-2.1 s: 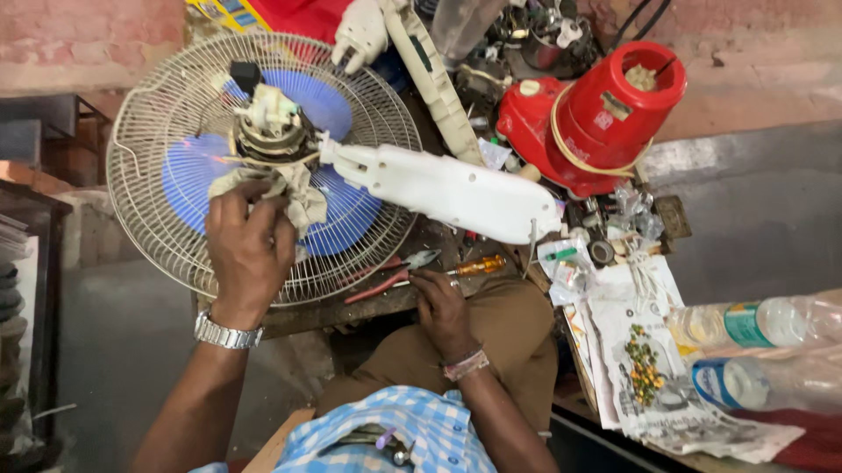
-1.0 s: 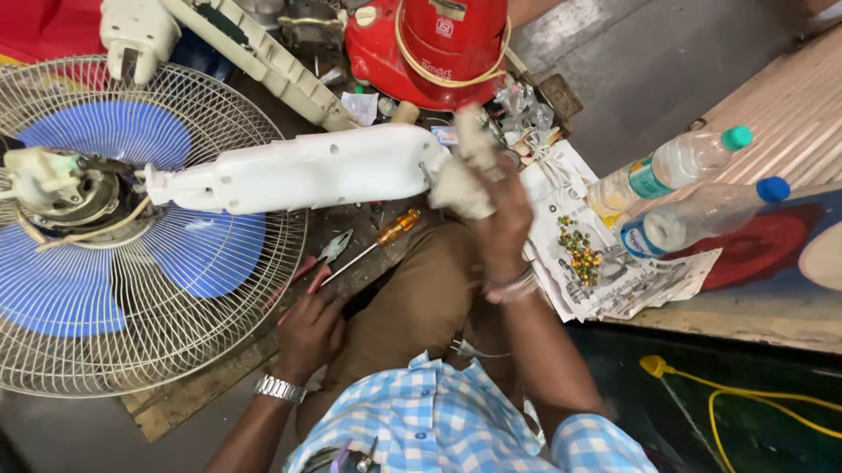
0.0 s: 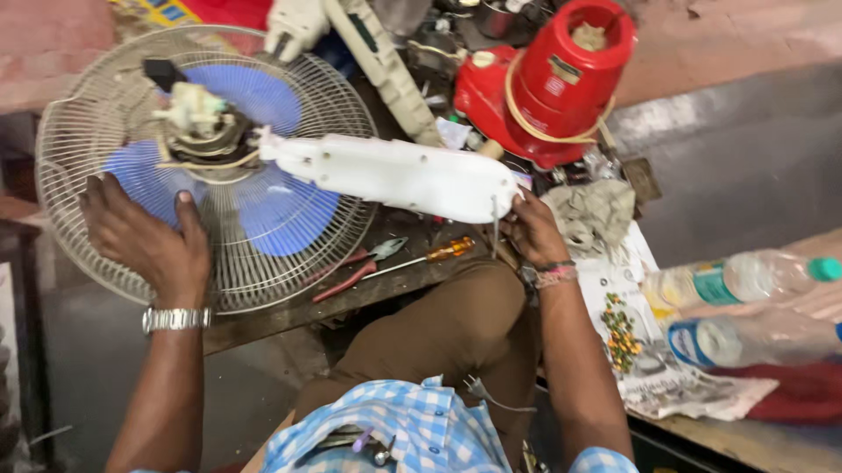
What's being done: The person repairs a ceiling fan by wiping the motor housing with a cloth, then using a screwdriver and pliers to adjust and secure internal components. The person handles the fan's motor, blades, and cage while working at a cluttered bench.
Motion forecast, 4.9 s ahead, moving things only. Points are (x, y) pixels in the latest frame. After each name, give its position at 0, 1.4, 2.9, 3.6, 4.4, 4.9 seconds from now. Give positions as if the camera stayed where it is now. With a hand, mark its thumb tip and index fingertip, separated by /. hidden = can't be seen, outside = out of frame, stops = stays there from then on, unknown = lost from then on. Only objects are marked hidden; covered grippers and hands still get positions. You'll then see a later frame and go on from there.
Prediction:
fan with blue blades, wire cage and white stand: (237, 160) (229, 161) (231, 170) (228, 175) (237, 169) (233, 162)
orange-handled screwdriver: (434, 255) (434, 255) (434, 255) (423, 234) (382, 117) (333, 76)
left hand: (184, 197)/(110, 181) (143, 189)/(73, 165) (254, 173)/(218, 152) (247, 184)/(221, 165) (249, 181)/(221, 163) (246, 171)/(220, 154)
right hand: (515, 197)/(502, 184) (480, 315)/(490, 281) (477, 285)/(477, 272) (441, 222)/(433, 203) (372, 103)/(398, 50) (321, 45)/outside

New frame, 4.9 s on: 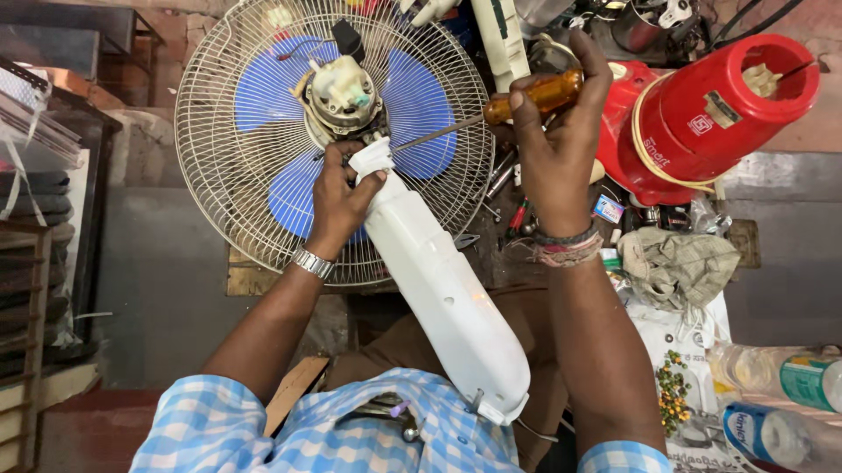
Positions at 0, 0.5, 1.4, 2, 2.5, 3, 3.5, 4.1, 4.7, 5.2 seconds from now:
orange-handled screwdriver: (500, 110) (495, 107) (467, 75) (464, 79) (466, 76) (474, 82) (473, 81) (569, 187) (567, 243) (494, 224)
right hand: (519, 95)/(575, 46) (510, 88)/(561, 38) (472, 52)/outside (462, 63)/outside (472, 52)/outside (482, 55)/outside (476, 62)/outside (581, 191)/(637, 163) (572, 254)/(604, 255) (486, 256)/(488, 231)

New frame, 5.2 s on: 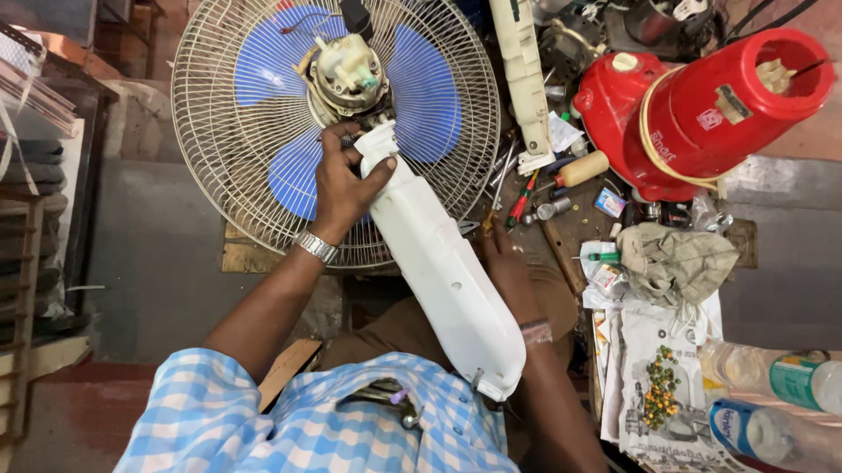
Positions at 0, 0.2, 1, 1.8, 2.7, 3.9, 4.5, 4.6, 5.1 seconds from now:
orange-handled screwdriver: (491, 217) (489, 212) hidden (538, 223) stops
long metal bolt: hidden hidden hidden hidden hidden (488, 201) (488, 201) (488, 201) (527, 198)
left hand: (390, 162)/(354, 126) (395, 165)/(359, 128) (387, 167)/(351, 127) (386, 170)/(345, 132) (384, 170)/(346, 135) (387, 170)/(351, 140) stops
right hand: (482, 249)/(485, 224) (480, 240)/(481, 226) (389, 143)/(392, 135) (382, 149)/(394, 150) (425, 143)/(426, 131) (563, 223)/(567, 211) (500, 222)/(503, 203) (504, 222)/(506, 205) (531, 210)/(537, 199)

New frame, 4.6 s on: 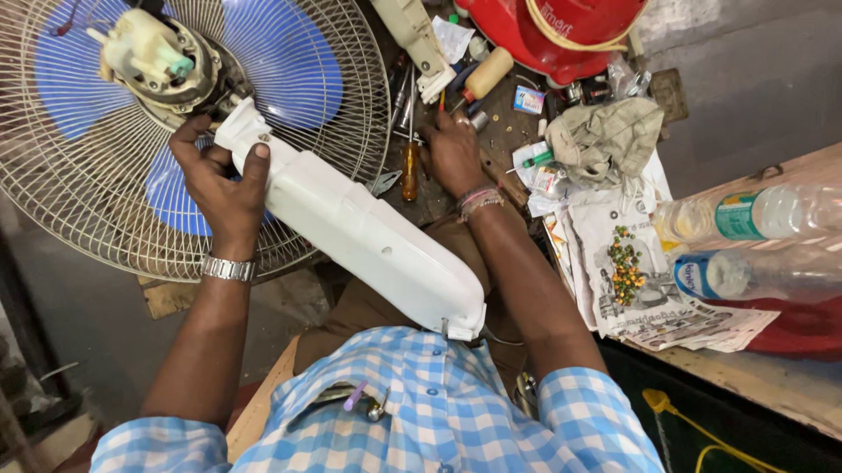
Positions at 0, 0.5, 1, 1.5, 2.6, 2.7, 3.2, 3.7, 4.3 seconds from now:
long metal bolt: (403, 135) (439, 117) (445, 110) hidden (435, 132) stops
right hand: (426, 152)/(421, 132) (447, 129)/(448, 115) (454, 120)/(462, 107) (462, 125)/(466, 111) (400, 175)/(384, 173) (400, 174)/(384, 170) (435, 148)/(435, 140) (416, 186)/(418, 179) (432, 168)/(433, 164)

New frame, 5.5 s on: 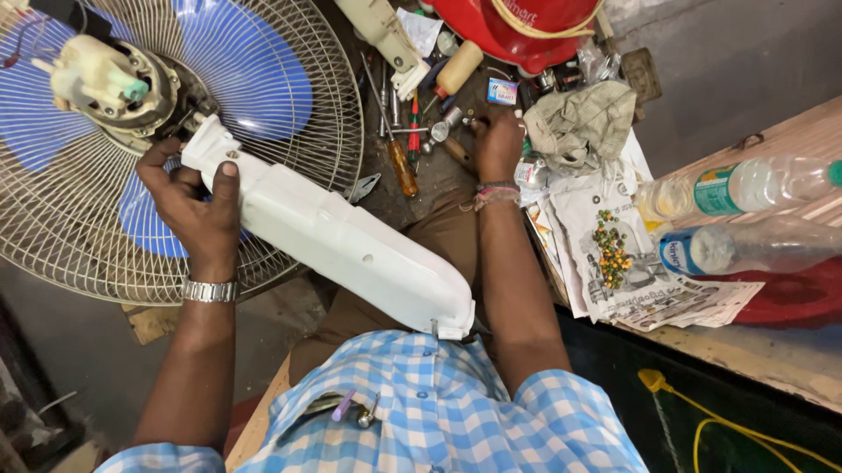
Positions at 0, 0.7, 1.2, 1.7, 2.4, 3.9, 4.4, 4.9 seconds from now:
small green-handled screwdriver: (517, 150) (517, 150) (517, 150) (517, 150) hidden hidden (498, 143) (436, 88)
small black knob: hidden (464, 110) (462, 112) (548, 109) (516, 105) (354, 72) stops
left hand: (232, 166)/(175, 146) (237, 161)/(190, 145) (237, 163)/(189, 143) (234, 163)/(189, 147) (237, 165)/(195, 149) (345, 75)/(359, 57) (343, 58)/(360, 60) (343, 61)/(356, 61)
right hand: (475, 123)/(479, 112) (467, 116)/(472, 106) (464, 117)/(470, 108) (546, 117)/(554, 107) (514, 109)/(522, 100) (506, 137)/(493, 116) (515, 141)/(515, 135) (437, 91)/(438, 76)

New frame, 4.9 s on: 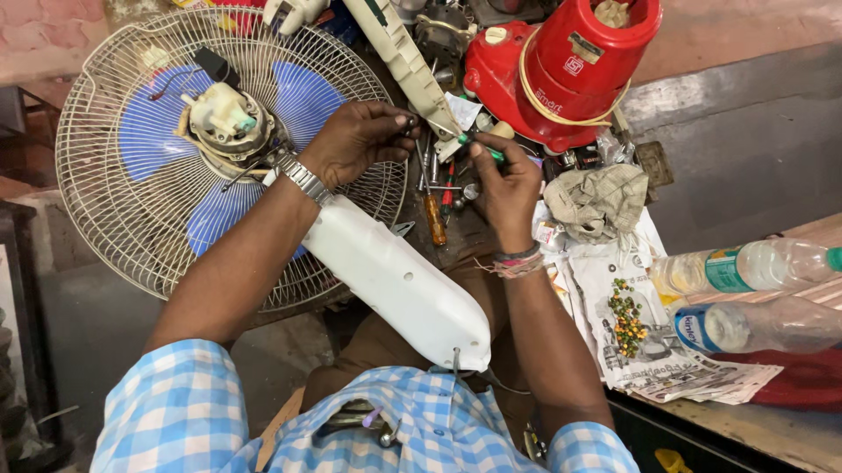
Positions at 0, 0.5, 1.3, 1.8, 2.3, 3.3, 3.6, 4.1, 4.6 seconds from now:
red-handled pliers: (400, 230) (400, 230) (400, 230) (400, 230) (400, 230) (435, 217) (439, 177) (430, 175) (449, 182)
small green-handled screwdriver: (474, 145) (459, 143) (461, 145) (473, 169) (468, 199) (472, 195) (459, 166) (457, 189) hidden
small black knob: (410, 125) (410, 123) (413, 127) (417, 142) (405, 133) hidden hidden hidden (416, 119)
left hand: (401, 117)/(411, 119) (403, 117)/(412, 118) (406, 126)/(414, 129) (411, 142)/(420, 133) (405, 134)/(405, 126) (418, 183)/(420, 176) (419, 204)/(425, 194) (409, 137)/(413, 129) (408, 107)/(420, 117)
right hand: (474, 147)/(476, 136) (466, 146)/(464, 142) (463, 158)/(463, 141) (451, 175)/(460, 158) (456, 202)/(467, 193) (454, 214)/(448, 185) (437, 179)/(432, 147) (419, 195)/(419, 173) (460, 222)/(426, 188)

